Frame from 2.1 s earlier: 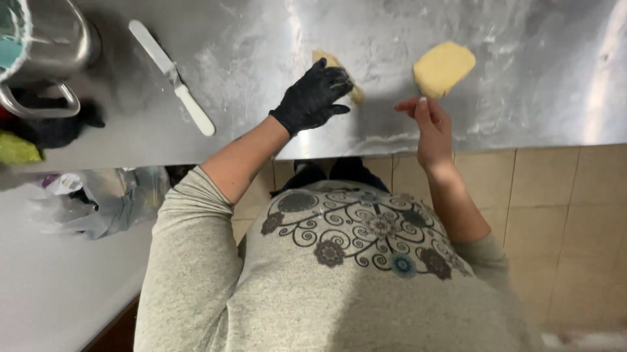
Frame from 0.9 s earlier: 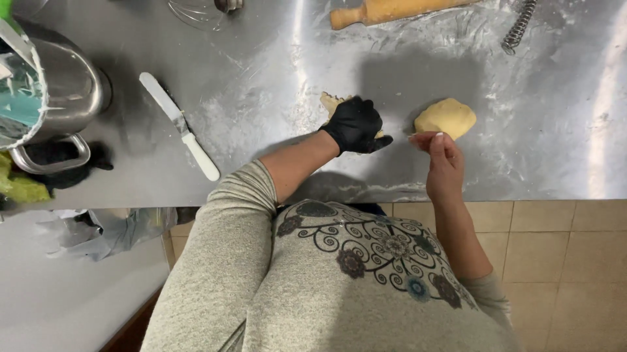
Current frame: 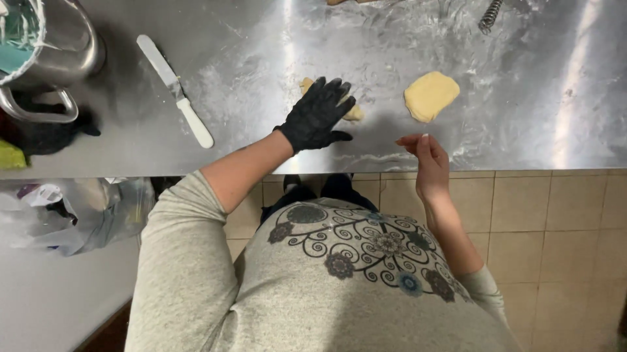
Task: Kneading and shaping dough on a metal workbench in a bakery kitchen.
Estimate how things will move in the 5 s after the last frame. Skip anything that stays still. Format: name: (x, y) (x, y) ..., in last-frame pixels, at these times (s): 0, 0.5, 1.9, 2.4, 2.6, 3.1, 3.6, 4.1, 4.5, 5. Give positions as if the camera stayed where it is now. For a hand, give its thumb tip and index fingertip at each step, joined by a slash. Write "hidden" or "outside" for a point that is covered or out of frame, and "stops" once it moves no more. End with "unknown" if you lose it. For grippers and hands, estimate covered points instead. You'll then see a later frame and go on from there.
small ragged piece of yellow dough: (331, 100) (316, 81) (332, 92) (335, 99) (354, 112) (349, 106) (353, 113) (352, 100) (309, 76) (321, 85)
left hand: (351, 137)/(350, 100) (368, 115)/(368, 84) (382, 100)/(360, 103) (331, 122)/(361, 104) (355, 97)/(365, 82) (373, 114)/(362, 108) (380, 117)/(362, 116) (372, 84)/(362, 81) (362, 103)/(374, 67) (374, 90)/(381, 84)
right hand: (426, 136)/(407, 141) (418, 129)/(398, 135) (424, 128)/(407, 131) (411, 130)/(398, 135) (412, 132)/(398, 138) (419, 125)/(403, 130) (423, 113)/(405, 117) (435, 138)/(417, 142) (441, 152)/(426, 153) (446, 145)/(429, 147)

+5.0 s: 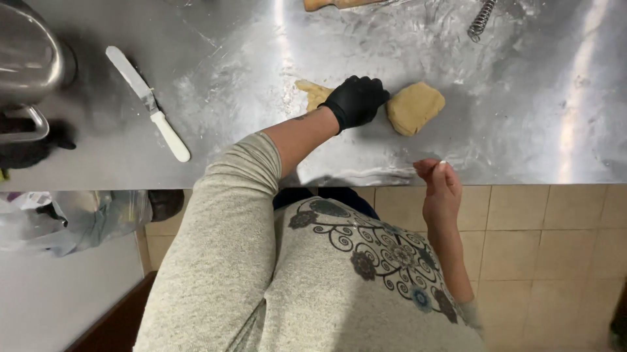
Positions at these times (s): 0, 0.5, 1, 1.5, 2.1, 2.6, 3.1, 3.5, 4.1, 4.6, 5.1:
small ragged piece of yellow dough: (319, 96) (327, 99) (338, 94) (351, 84) (356, 93) (363, 89) (332, 77) (337, 109) (338, 120) (347, 118) (345, 124)
left hand: (373, 103)/(381, 98) (379, 112)/(388, 104) (327, 88)/(326, 72) (348, 101)/(337, 55) (364, 112)/(350, 88) (376, 105)/(359, 87) (333, 121)/(346, 87) (354, 77)/(353, 57) (348, 97)/(357, 94) (366, 90)/(370, 77) (375, 86)/(378, 69)
right hand: (443, 164)/(426, 165) (443, 156)/(423, 153) (424, 147)/(407, 149) (420, 154)/(405, 156) (432, 156)/(412, 157) (424, 148)/(406, 148) (416, 149)/(399, 151) (412, 154)/(396, 155) (416, 143)/(397, 144) (406, 133)/(387, 136) (403, 132)/(384, 135)

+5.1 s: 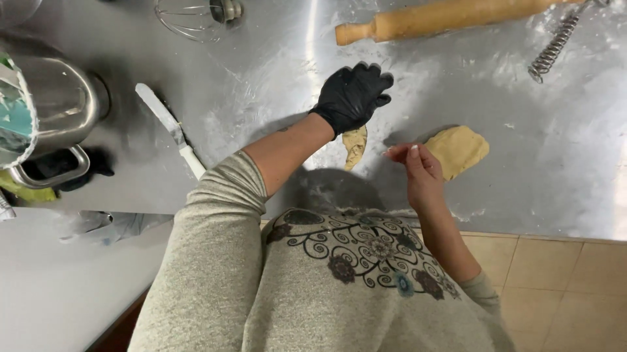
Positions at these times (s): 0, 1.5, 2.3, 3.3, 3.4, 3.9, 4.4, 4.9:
small ragged piece of yellow dough: (354, 142) (308, 117) (322, 118) (337, 110) (337, 107) (341, 106) (362, 105) hidden
left hand: (383, 101)/(384, 83) (359, 130)/(350, 102) (382, 125)/(361, 115) (328, 112)/(337, 82) (328, 116)/(335, 85) (340, 122)/(327, 96) (370, 116)/(378, 89) (391, 128)/(382, 104)
right hand: (415, 148)/(395, 151) (408, 167)/(391, 171) (415, 140)/(397, 144) (407, 154)/(399, 154) (409, 155)/(401, 156) (405, 154)/(396, 156) (417, 160)/(406, 161) (416, 159)/(405, 160)

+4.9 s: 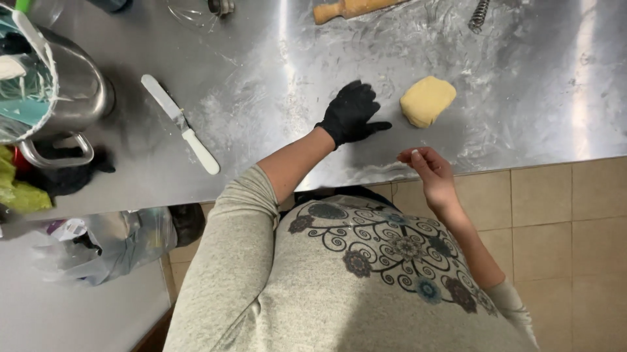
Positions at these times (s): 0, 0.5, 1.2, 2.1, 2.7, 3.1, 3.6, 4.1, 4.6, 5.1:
small ragged piece of yellow dough: hidden hidden (343, 114) (348, 113) (368, 100) (353, 106) (345, 97) (354, 102) (359, 106) (356, 108)
left hand: (389, 123)/(378, 101) (402, 114)/(389, 110) (400, 110)/(402, 95) (395, 83)/(397, 46) (372, 112)/(384, 67) (368, 81)/(350, 81) (383, 146)/(383, 136) (348, 102)/(344, 101) (346, 114)/(342, 104) (343, 119)/(340, 107)
right hand: (415, 152)/(405, 154) (412, 146)/(402, 149) (428, 132)/(414, 136) (451, 145)/(435, 147) (447, 141)/(430, 145) (444, 140)/(426, 146) (441, 146)/(425, 149) (442, 142)/(426, 146) (436, 144)/(421, 148) (430, 144)/(416, 148)

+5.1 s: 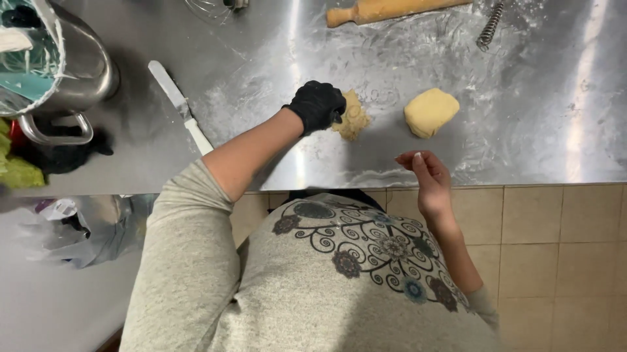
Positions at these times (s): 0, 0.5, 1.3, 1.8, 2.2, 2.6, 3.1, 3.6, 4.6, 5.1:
small ragged piece of yellow dough: (350, 115) (337, 97) (335, 109) (330, 102) (358, 125) (347, 113) (347, 100) (361, 112) (343, 117) (345, 137)
left hand: (336, 125)/(334, 113) (368, 139)/(371, 116) (392, 123)/(371, 123) (383, 111)/(368, 118) (365, 113)/(368, 108) (369, 113)/(378, 103) (395, 121)/(392, 116) (368, 120)/(378, 99) (392, 125)/(395, 121) (391, 117)/(411, 99)
right hand: (418, 155)/(405, 158) (422, 166)/(409, 169) (425, 150)/(410, 153) (430, 148)/(413, 153) (421, 154)/(407, 158) (424, 162)/(410, 165) (433, 169)/(420, 169) (427, 169)/(415, 169) (415, 159)/(404, 160) (417, 155)/(405, 154)

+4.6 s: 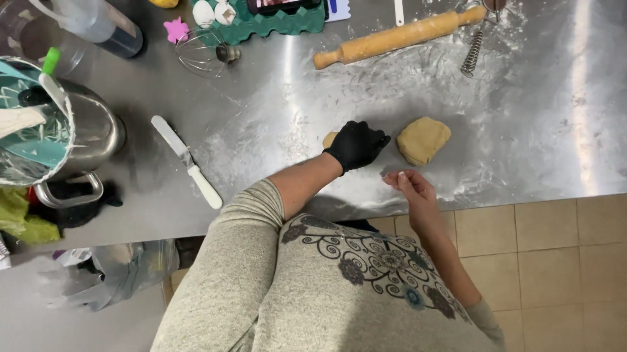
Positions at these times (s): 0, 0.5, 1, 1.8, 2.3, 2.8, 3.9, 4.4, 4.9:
small ragged piece of yellow dough: (333, 141) (338, 159) (343, 172) (336, 144) (330, 126) (340, 129) (354, 132) (351, 131) (331, 130)
left hand: (379, 144)/(382, 139) (376, 137)/(392, 118) (387, 143)/(393, 109) (369, 118)/(370, 97) (363, 152)/(357, 111) (374, 136)/(368, 117) (387, 119)/(383, 100) (381, 106)/(372, 98) (344, 148)/(334, 143)
right hand: (402, 175)/(392, 176) (404, 170)/(393, 170) (417, 168)/(404, 171) (413, 182)/(402, 183) (412, 182)/(400, 184) (408, 179)/(397, 181) (412, 172)/(401, 175) (419, 180)/(406, 181) (419, 188)/(409, 190)

